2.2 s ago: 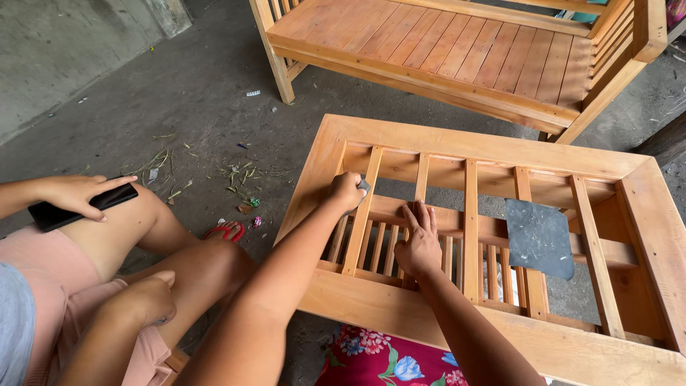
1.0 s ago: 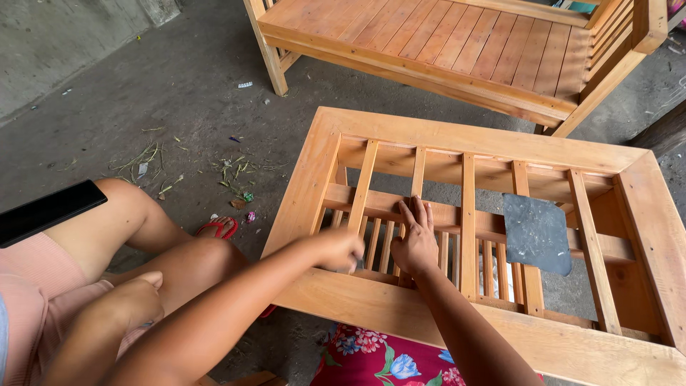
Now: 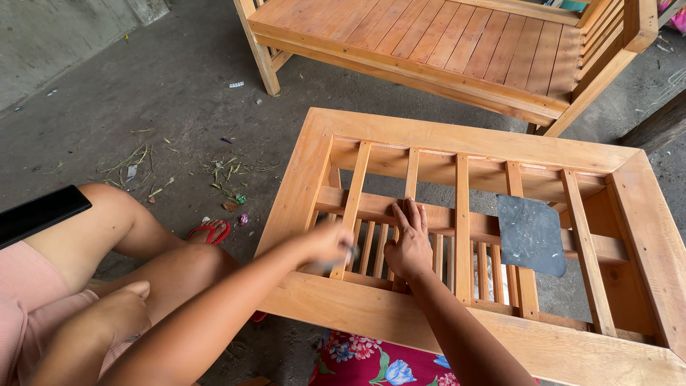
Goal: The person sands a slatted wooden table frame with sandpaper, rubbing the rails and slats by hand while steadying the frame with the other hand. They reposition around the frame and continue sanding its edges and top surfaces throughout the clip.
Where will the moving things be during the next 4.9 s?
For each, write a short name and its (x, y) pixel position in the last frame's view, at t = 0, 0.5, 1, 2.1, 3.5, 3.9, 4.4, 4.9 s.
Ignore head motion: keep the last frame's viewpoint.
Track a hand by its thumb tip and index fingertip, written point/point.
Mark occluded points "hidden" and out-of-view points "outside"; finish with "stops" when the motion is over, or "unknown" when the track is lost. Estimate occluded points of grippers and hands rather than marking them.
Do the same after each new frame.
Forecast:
small folded piece of sandpaper, gray with yellow backing: (347, 254) (348, 233) (351, 191) (307, 227) (347, 226) (353, 229) (360, 233) hidden
left hand: (346, 261)/(345, 257) (351, 238)/(347, 236) (362, 185)/(358, 180) (313, 228)/(315, 224) (306, 202)/(296, 170) (315, 200)/(304, 168) (315, 203)/(305, 172) (304, 209)/(295, 177)
right hand: (395, 246)/(394, 206) (394, 258)/(392, 215) (391, 276)/(389, 229) (358, 207)/(360, 169) (351, 233)/(354, 239) (359, 222)/(362, 227) (358, 235)/(364, 240) (352, 239)/(358, 241)

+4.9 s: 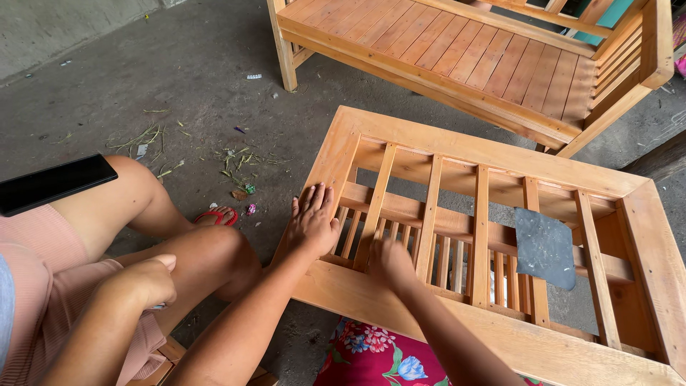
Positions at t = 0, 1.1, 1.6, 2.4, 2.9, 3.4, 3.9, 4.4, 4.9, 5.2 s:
small folded piece of sandpaper, gray with yellow backing: hidden (375, 210) (373, 217) (362, 259) (367, 248) (348, 185) (348, 191) (348, 197) (332, 207) (322, 213)
left hand: (332, 219)/(326, 187) (327, 213)/(321, 182) (326, 213)/(320, 182) (327, 213)/(321, 181) (341, 205)/(339, 186) (345, 194)/(342, 189) (355, 207)/(353, 208) (351, 202)/(348, 208) (341, 201)/(343, 201) (339, 202)/(340, 200)
right hand: (373, 253)/(378, 255) (374, 213)/(378, 221) (375, 223)/(375, 223) (370, 259)/(360, 259) (369, 244)/(364, 245) (400, 207)/(428, 183) (396, 225)/(418, 188) (391, 229)/(411, 190) (386, 230)/(406, 190) (384, 231)/(403, 191)

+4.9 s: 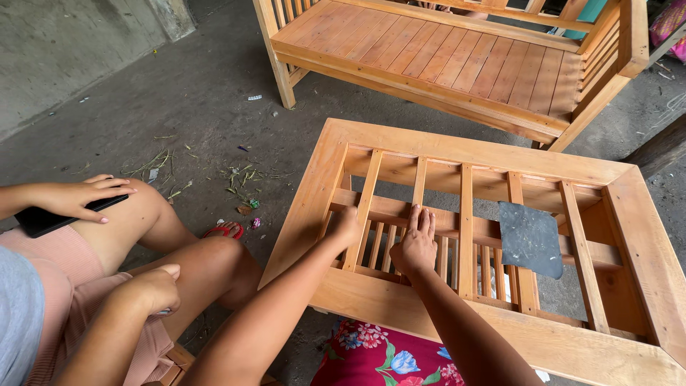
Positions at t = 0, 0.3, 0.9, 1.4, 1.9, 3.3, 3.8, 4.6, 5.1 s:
small folded piece of sandpaper, gray with yellow backing: (346, 226) (336, 233) (316, 248) (316, 248) (352, 224) hidden hidden (360, 172) (338, 194)
left hand: (355, 219)/(356, 218) (352, 220)/(354, 218) (332, 257)/(346, 243) (337, 257)/(343, 247) (344, 232)/(349, 226) (359, 181)/(359, 181) (356, 185)/(354, 191) (363, 190)/(356, 178) (357, 197)/(359, 188)
right hand: (404, 246)/(420, 205) (402, 247)/(417, 206) (396, 239)/(412, 198) (391, 242)/(407, 200) (392, 243)/(407, 201) (381, 239)/(409, 210) (384, 239)/(409, 211) stops

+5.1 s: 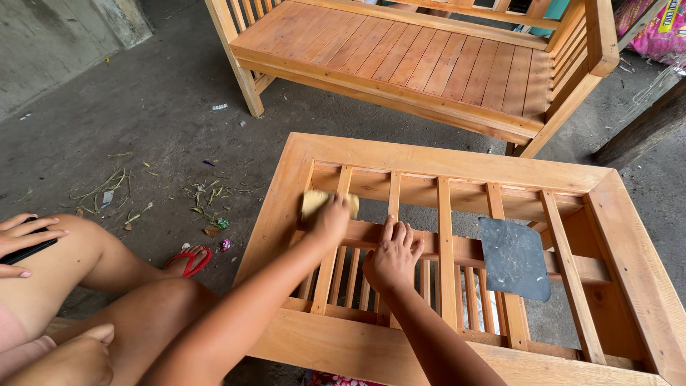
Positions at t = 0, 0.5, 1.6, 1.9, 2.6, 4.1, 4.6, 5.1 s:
small folded piece of sandpaper, gray with yellow backing: (322, 204) (328, 185) (315, 261) (370, 273) (425, 233) (386, 227) (398, 238) (413, 242)
left hand: (341, 206)/(342, 196) (357, 200)/(353, 195) (346, 277)/(346, 260) (364, 277)/(361, 280) (331, 257)/(313, 231) (304, 251)/(297, 205) stops
right hand: (377, 250)/(395, 216) (380, 252)/(397, 216) (376, 253)/(391, 213) (382, 279)/(384, 277) (428, 234)/(432, 237) (384, 233)/(370, 218) (377, 256)/(367, 233) (388, 260)/(378, 237)

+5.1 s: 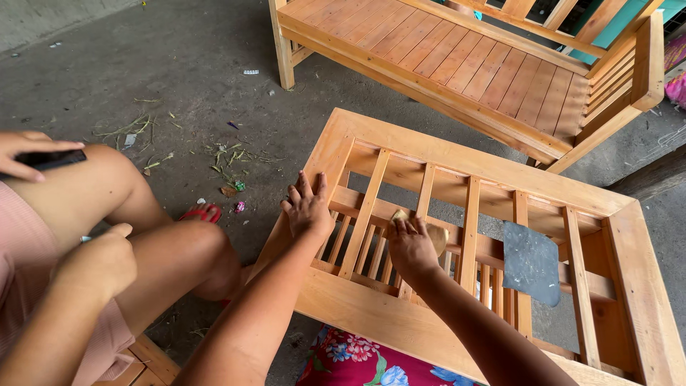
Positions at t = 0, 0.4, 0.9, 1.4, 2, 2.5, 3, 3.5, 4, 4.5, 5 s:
small folded piece of sandpaper, gray with yellow backing: (422, 229) (351, 197) (345, 193) (358, 194) (376, 205) (357, 212) (319, 194) (336, 190) (348, 201) hidden hidden
left hand: (320, 217)/(320, 173) (322, 219)/(321, 173) (322, 218)/(322, 175) (328, 217)/(323, 177) (321, 209)/(324, 175) (331, 221)/(321, 180) (317, 177)/(314, 174) (340, 212)/(340, 215) (349, 203)/(351, 209) (342, 197)/(345, 206) (344, 199)/(344, 206)
right hand: (394, 242)/(389, 218) (363, 193)/(347, 186) (351, 198)/(344, 192) (361, 202)/(350, 194) (350, 207)/(350, 196) (346, 221)/(342, 206) (387, 204)/(387, 198) (406, 216)/(403, 207) stops

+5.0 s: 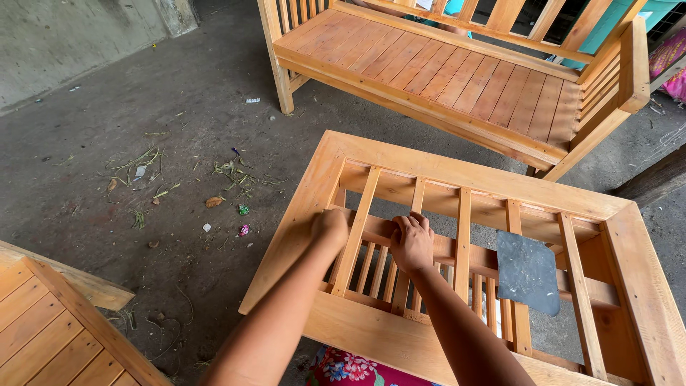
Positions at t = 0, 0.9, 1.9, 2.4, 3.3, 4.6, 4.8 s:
small folded piece of sandpaper, gray with yellow backing: hidden (360, 241) (326, 254) (325, 267) (326, 265) (324, 263) (318, 261)
left hand: (339, 216)/(341, 223) (310, 216)/(290, 197) (301, 222)/(292, 231) stops
right hand: (399, 231)/(395, 220) (354, 235)/(361, 236) (330, 251)/(335, 253) (328, 247)/(330, 251) (327, 248)/(330, 253) (317, 261)/(326, 257) (315, 262)/(334, 226)

